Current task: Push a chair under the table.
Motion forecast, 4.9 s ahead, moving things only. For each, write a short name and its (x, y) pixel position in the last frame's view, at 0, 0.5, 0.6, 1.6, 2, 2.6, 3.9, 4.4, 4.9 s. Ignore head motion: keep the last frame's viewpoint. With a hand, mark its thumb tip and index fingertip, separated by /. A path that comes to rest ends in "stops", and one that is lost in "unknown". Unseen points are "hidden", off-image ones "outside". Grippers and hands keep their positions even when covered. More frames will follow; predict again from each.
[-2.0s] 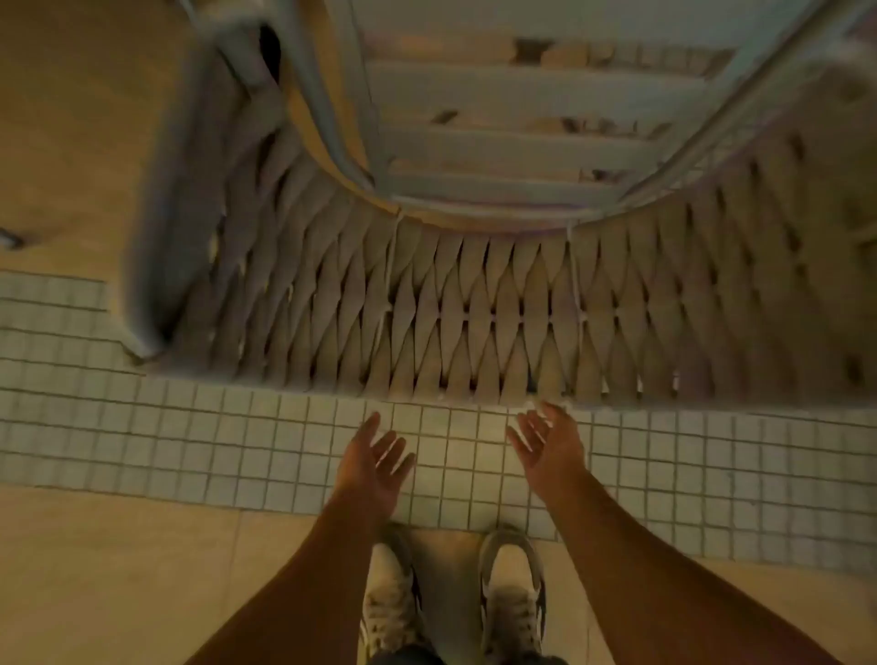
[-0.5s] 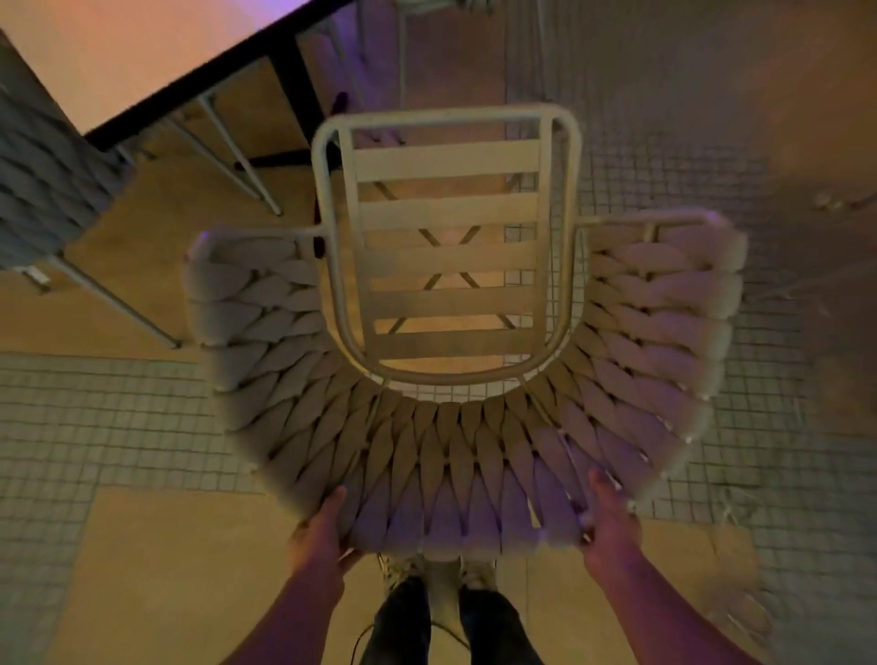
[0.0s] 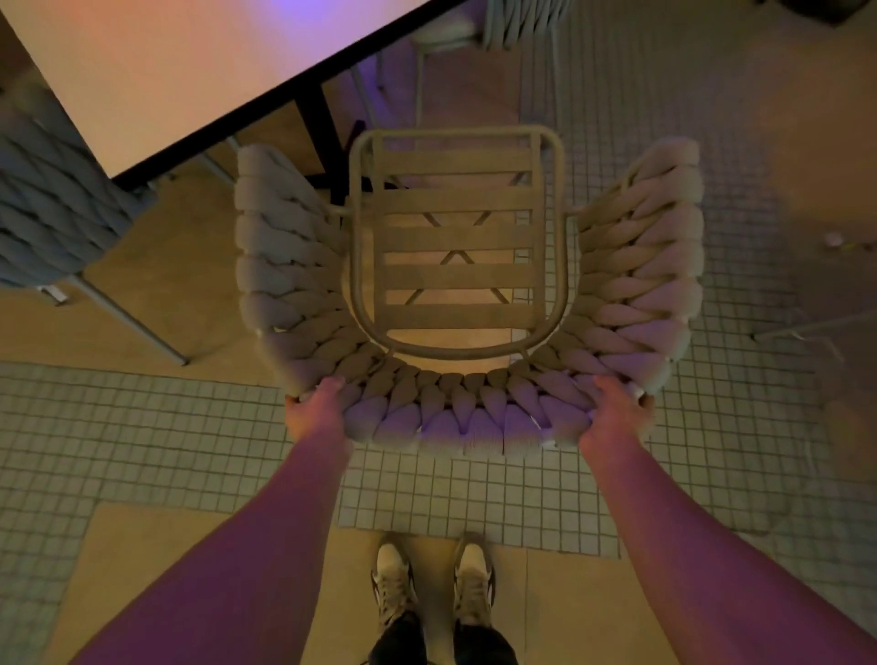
woven chair with bare slatted seat: (463, 308) (456, 264) (454, 257) (455, 266) (476, 260) (505, 255) (490, 256) (493, 258) outside
left hand: (344, 376)/(320, 375) (344, 303)/(321, 306) (344, 296)/(322, 301) (281, 217)/(253, 191) (304, 260)/(272, 243) (363, 303)/(317, 296) (351, 292)/(300, 291) (353, 294)/(303, 290) (562, 127)/(529, 138)
right hand: (592, 376)/(619, 364) (590, 285)/(608, 285) (591, 273)/(604, 274) (621, 172)/(639, 127) (627, 146)/(632, 104) (622, 114)/(614, 70) (604, 99)/(597, 58) (602, 103)/(596, 58) (692, 71)/(687, 67)

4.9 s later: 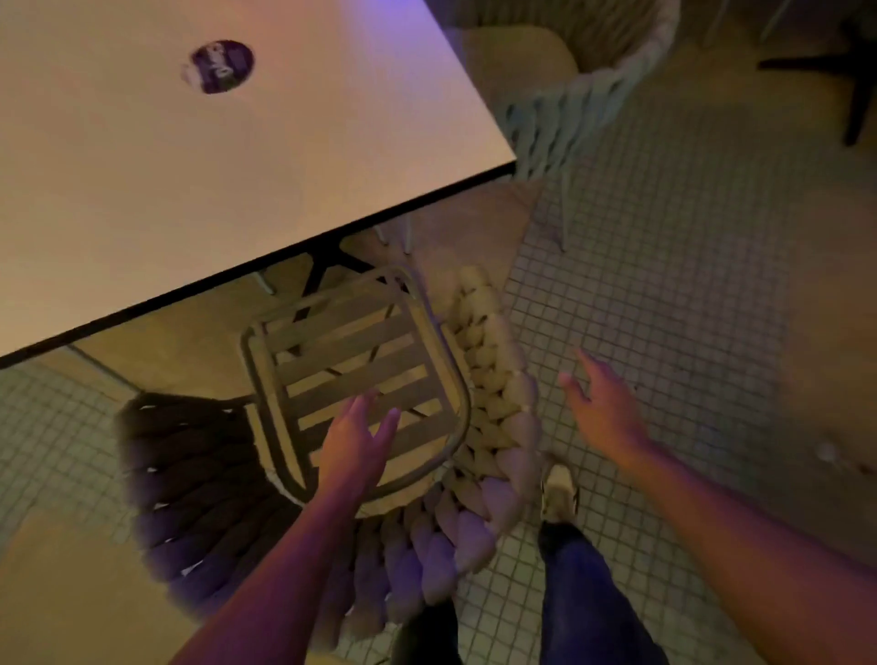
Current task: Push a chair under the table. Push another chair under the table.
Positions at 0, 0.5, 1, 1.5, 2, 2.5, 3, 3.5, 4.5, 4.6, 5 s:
woven chair with seat cushion: (548, 69) (548, 69) (548, 69) (548, 69) (548, 69) (541, 33) (547, 23) (559, 12) outside outside outside
left hand: (395, 411)/(375, 397) (700, 257)/(664, 241) (700, 105)/(660, 111) (668, 1)/(653, 23) outside/(550, 2) (526, 64)/(503, 83) (530, 86)/(498, 101) (579, 85)/(556, 106) (561, 104)/(541, 126) (559, 103)/(539, 125) (556, 90)/(546, 126)
right hand: (562, 371)/(575, 347) (732, 281)/(733, 265) (787, 90)/(785, 89) outside outside outside outside outside outside stops

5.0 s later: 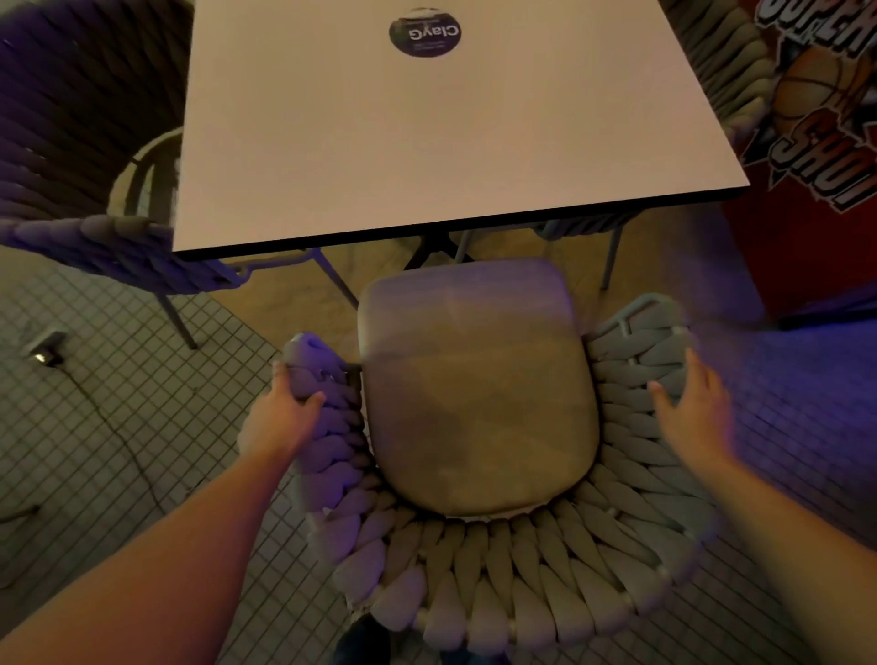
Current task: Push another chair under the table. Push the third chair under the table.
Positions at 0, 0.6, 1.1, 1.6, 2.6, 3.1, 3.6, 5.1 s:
woven chair with seat cushion: (486, 446) (304, 385) hidden hidden hidden hidden hidden hidden
left hand: (317, 391)/(273, 360) (24, 359)/(38, 358) outside outside outside outside outside outside
right hand: (649, 385)/(687, 354) (177, 317)/(207, 299) outside outside outside outside outside outside

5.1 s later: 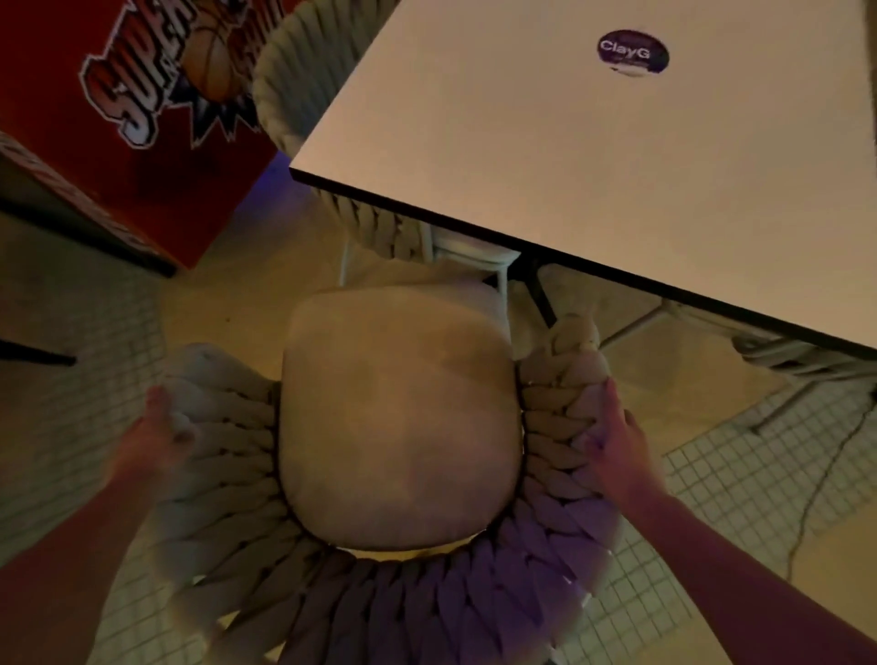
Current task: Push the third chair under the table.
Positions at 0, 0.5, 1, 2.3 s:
woven chair with seat cushion: (397, 473) (458, 497) (497, 475) (503, 466)
left hand: (195, 425)/(181, 404) (281, 400)/(261, 346) (338, 364)/(318, 315) (344, 358)/(322, 309)
right hand: (586, 441)/(614, 375) (661, 548)/(707, 481) (707, 553)/(754, 475) (715, 532)/(762, 462)

